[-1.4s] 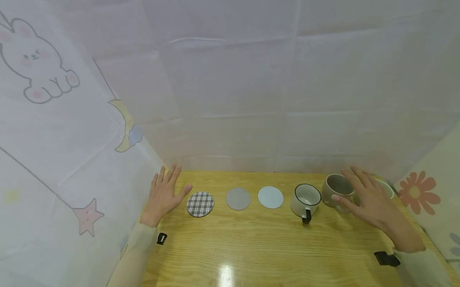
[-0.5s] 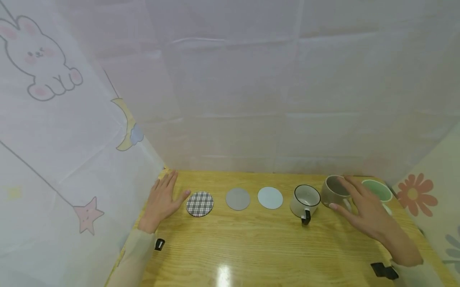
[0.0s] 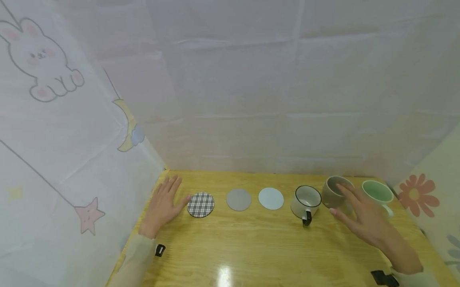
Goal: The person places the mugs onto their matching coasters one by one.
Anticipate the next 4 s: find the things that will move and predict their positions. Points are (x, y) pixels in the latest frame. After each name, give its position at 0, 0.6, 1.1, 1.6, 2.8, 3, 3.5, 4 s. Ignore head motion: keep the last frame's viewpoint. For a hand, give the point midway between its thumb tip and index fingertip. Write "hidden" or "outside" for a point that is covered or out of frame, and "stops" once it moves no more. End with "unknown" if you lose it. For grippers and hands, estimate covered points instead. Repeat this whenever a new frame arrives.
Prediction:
left hand: (189, 188) (190, 193) (191, 195) (193, 197) (197, 203) stops
right hand: (340, 197) (338, 203) (335, 208) (332, 212) (323, 219) (321, 219) (317, 221) (312, 222)

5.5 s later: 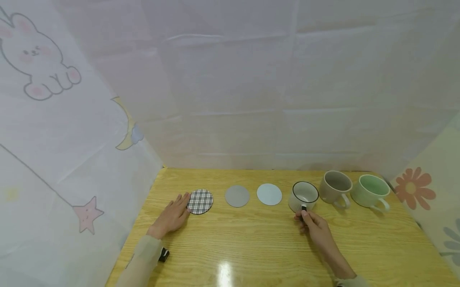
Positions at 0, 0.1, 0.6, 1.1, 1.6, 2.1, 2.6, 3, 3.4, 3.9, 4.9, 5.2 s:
white mug with black rim and handle: (303, 199) (303, 199) (303, 199) (301, 202) (299, 202) (297, 202) (293, 202) (291, 201) (289, 199) (287, 199) (281, 198) (279, 198)
right hand: (306, 214) (306, 214) (306, 216) (305, 218) (303, 221) (302, 221) (299, 221) (296, 221) (292, 220) (290, 218) (282, 214) (281, 215)

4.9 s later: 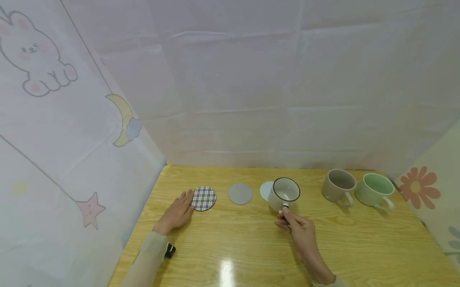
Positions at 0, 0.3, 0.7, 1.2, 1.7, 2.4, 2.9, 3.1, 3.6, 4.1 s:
white mug with black rim and handle: (284, 195) (282, 196) (280, 196) (275, 196) (271, 195) (268, 195) (264, 193) (263, 193) (260, 192) (256, 192)
right hand: (285, 212) (283, 213) (281, 213) (278, 213) (273, 212) (269, 214) (264, 213) (263, 212) (260, 213) (256, 211)

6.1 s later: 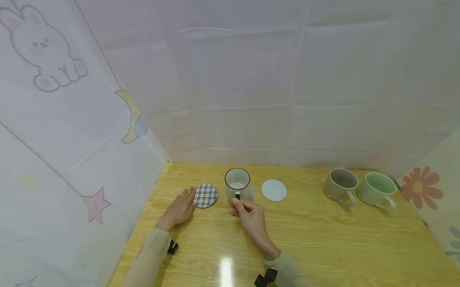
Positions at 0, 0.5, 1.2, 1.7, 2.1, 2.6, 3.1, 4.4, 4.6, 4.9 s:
white mug with black rim and handle: (238, 185) (233, 183) (230, 184) (229, 182) (224, 183) (218, 183) (213, 184) (204, 183) stops
right hand: (236, 204) (230, 202) (225, 204) (223, 202) (218, 202) (212, 203) (207, 204) (200, 204) stops

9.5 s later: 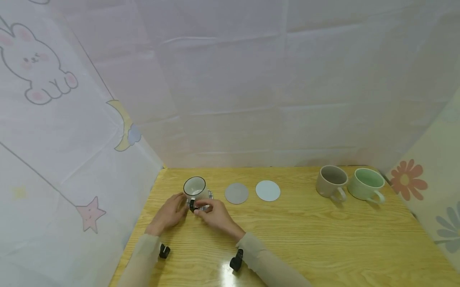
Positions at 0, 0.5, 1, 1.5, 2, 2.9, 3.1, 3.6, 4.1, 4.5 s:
left hand: (191, 201) (188, 198) (186, 195) (183, 194) (185, 192) (194, 190) (197, 190) (202, 189) (208, 189) (211, 189)
right hand: (198, 209) (204, 207) (212, 205) (217, 202) (221, 200) (231, 200) (236, 199) (244, 200) (255, 200) (263, 199)

